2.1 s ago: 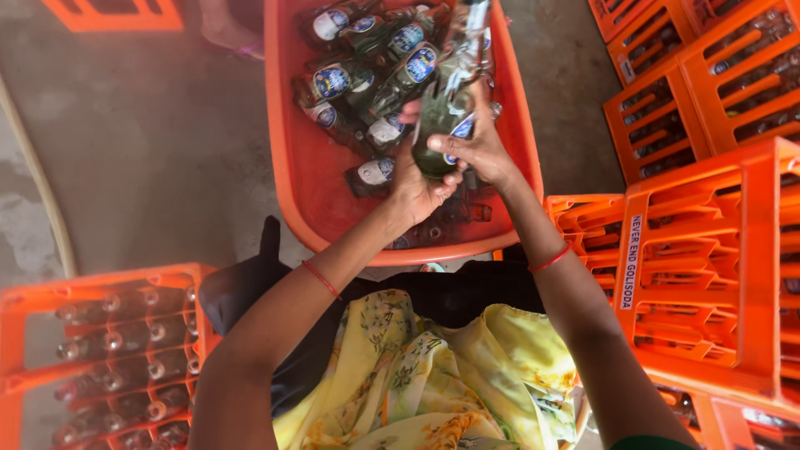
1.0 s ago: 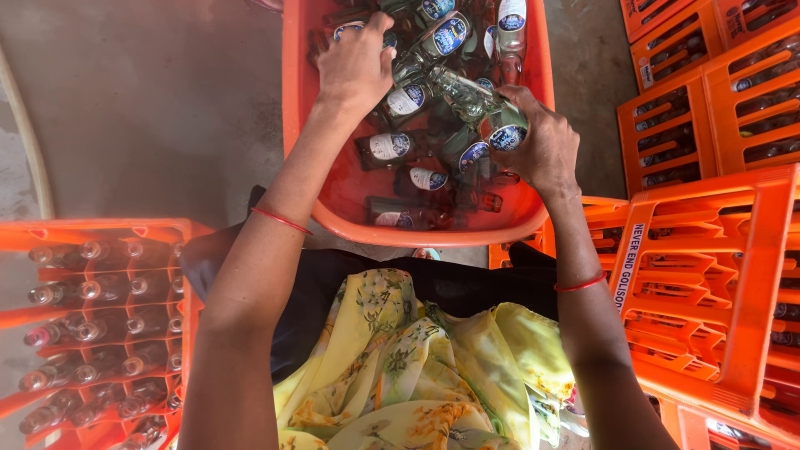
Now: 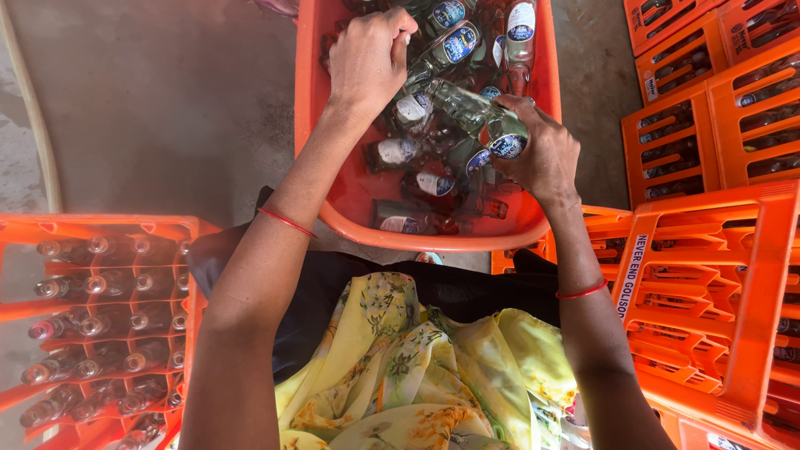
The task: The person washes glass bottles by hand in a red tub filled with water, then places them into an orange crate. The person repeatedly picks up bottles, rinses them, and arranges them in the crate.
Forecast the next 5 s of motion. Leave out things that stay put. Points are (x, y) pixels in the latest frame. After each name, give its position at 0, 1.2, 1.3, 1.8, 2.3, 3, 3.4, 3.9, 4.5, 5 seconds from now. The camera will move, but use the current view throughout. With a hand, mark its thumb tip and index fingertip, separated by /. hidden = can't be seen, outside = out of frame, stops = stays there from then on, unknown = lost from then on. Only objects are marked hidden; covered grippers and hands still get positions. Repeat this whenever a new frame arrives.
clear glass soda bottle with blue label: (482, 116) (518, 103) (519, 103) (534, 104) (538, 105) (535, 107) (531, 106) (533, 106) (529, 111) (526, 112)
left hand: (403, 34)/(406, 27) (395, 21)/(403, 16) (395, 22)/(404, 16) (400, 33)/(408, 27) (400, 31)/(410, 27) (399, 36)/(409, 30) (403, 39)/(411, 34) (445, 85)/(444, 82) (467, 79)/(469, 32) (433, 39)/outside
right hand: (495, 162)/(501, 102) (516, 134)/(516, 88) (517, 133)/(514, 94) (549, 106)/(520, 93) (559, 109)/(528, 97) (544, 116)/(522, 100) (556, 112)/(520, 97) (563, 114)/(529, 95) (531, 138)/(529, 96) (516, 143)/(523, 91)

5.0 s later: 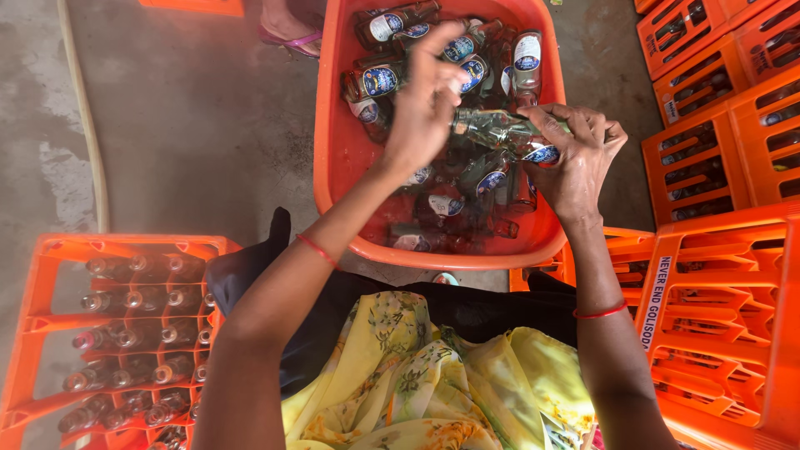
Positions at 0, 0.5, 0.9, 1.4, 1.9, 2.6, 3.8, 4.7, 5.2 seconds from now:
clear glass soda bottle with blue label: (528, 132) (532, 131) (535, 127) (538, 131) (526, 132) (512, 135) (499, 145) (382, 149) (363, 144)
left hand: (436, 69)/(442, 32) (393, 104)/(397, 96) (416, 226)/(423, 202) (398, 193)/(400, 180) (398, 195)/(404, 185) (400, 183)/(401, 171) (409, 202)/(410, 188) (346, 115)/(345, 99) (346, 117)/(348, 103)
right hand: (520, 162)/(522, 113) (548, 128)/(525, 121) (559, 143)/(532, 120) (566, 142)/(531, 122) (548, 134)/(518, 121) (532, 135)/(502, 128) (468, 179)/(501, 127) (369, 200)/(386, 158) (345, 178)/(360, 145)

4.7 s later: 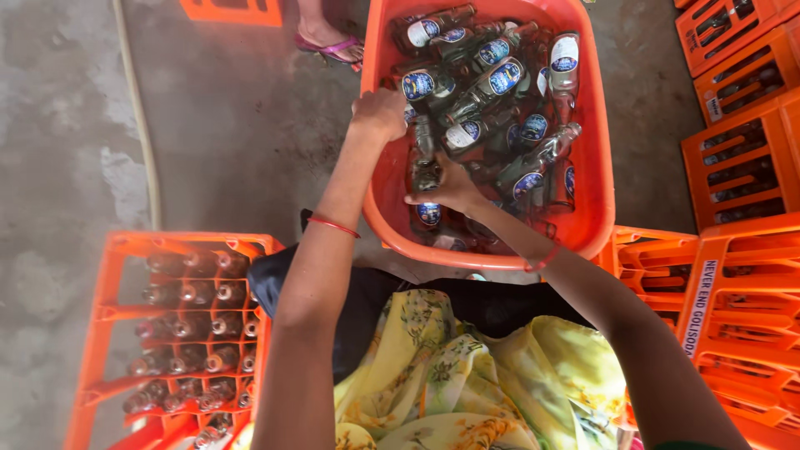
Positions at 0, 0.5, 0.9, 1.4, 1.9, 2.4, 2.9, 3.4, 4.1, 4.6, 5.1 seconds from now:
clear glass soda bottle with blue label: (425, 156) (404, 153) (401, 158) (400, 158) (400, 159) (413, 148) (541, 80) (549, 135) (570, 131) (592, 117) (578, 120)
left hand: (392, 124)/(391, 110) (392, 126)/(394, 114) (393, 127)/(395, 113) (398, 128)/(394, 114) (395, 128)/(391, 114) (393, 125)/(394, 114) (451, 173)/(446, 147) (428, 147)/(428, 140) (421, 168)/(423, 159) (423, 170)/(422, 160) (509, 120)/(511, 116)
right hand: (412, 204)/(428, 165) (387, 185)/(400, 154) (385, 190)/(414, 145) (384, 191)/(407, 156) (385, 192)/(407, 152) (392, 178)/(418, 134) (518, 127)/(537, 66) (550, 155)/(541, 105) (594, 143)/(561, 110) (604, 119)/(573, 102) (577, 127)/(543, 114)

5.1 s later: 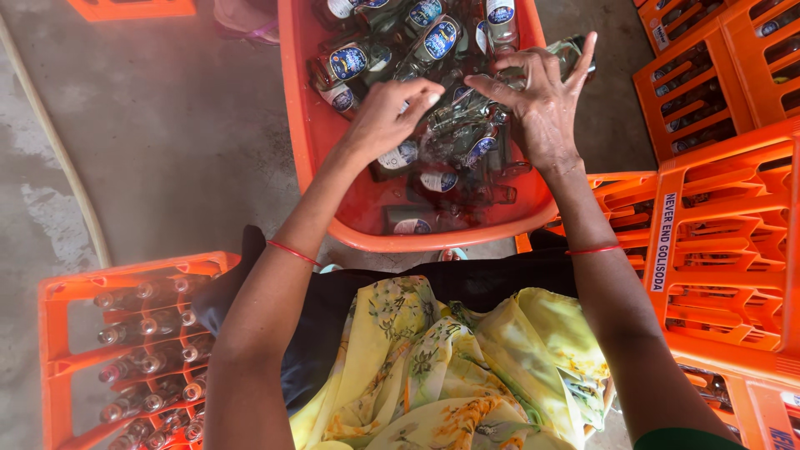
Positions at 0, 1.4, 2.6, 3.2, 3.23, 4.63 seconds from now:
clear glass soda bottle with blue label: (512, 85) (487, 75) (508, 51) (499, 58) (497, 58) (112, 440)
left hand: (436, 98)/(439, 92) (474, 129)/(448, 45) (405, 51)/(424, 58) (402, 64)/(414, 69) (400, 63)/(413, 66) (125, 428)/(100, 432)
right hand: (514, 92)/(474, 85) (451, 112)/(531, 38) (545, 43)/outside (498, 74)/(585, 7) (498, 76)/(584, 6) unknown

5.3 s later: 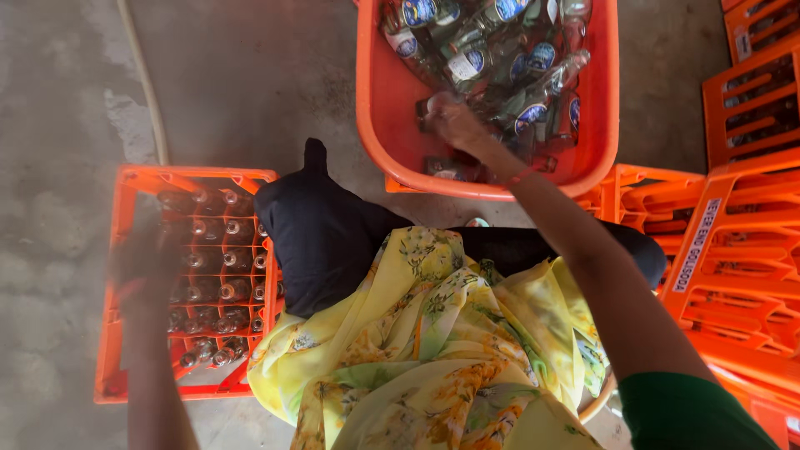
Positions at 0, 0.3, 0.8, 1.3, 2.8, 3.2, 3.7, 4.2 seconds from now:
clear glass soda bottle with blue label: hidden (450, 103) (451, 72) (490, 62) outside (540, 7) outside (626, 10)
left hand: (183, 247)/(177, 233) (406, 109)/(405, 105) (467, 91)/(454, 59) (495, 107)/(483, 92) (512, 76)/(504, 37) (547, 59)/outside (554, 41)/outside (497, 81)/(535, 8)
right hand: (430, 116)/(436, 107) (453, 101)/(451, 86) (468, 57)/(475, 45) outside/(523, 1) outside outside outside outside

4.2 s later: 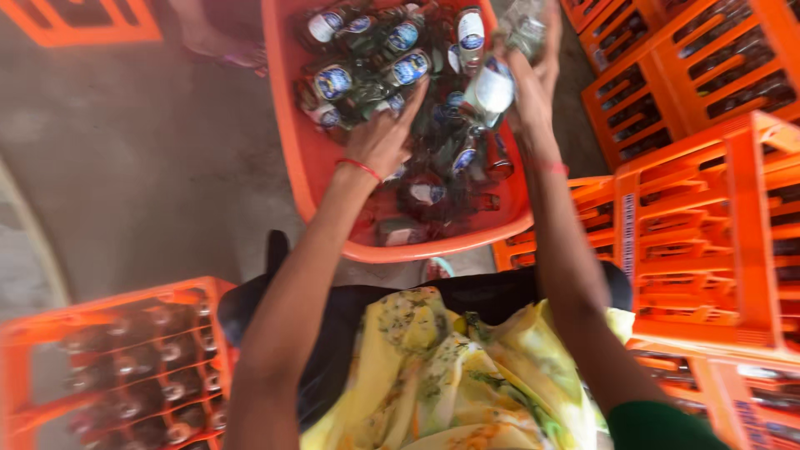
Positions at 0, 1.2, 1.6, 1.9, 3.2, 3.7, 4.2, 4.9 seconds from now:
clear glass soda bottle with blue label: (504, 65) (508, 62) (494, 65) (580, 56) (615, 128) (616, 116) (594, 129) (580, 131)
left hand: (407, 150)/(424, 81) (427, 50)/(450, 48) (426, 76)/(462, 84) (448, 68)/(474, 83) (439, 81)/(442, 34) (453, 88)/(462, 45) (448, 86)/(455, 42) (431, 92)/(437, 47)
right hand: (514, 45)/(557, 2) (462, 88)/(475, 49) (455, 124)/(482, 50) (529, 85)/(539, 50) (594, 136)/(632, 111) (587, 126)/(635, 101) (577, 144)/(601, 123) (568, 144)/(581, 136)

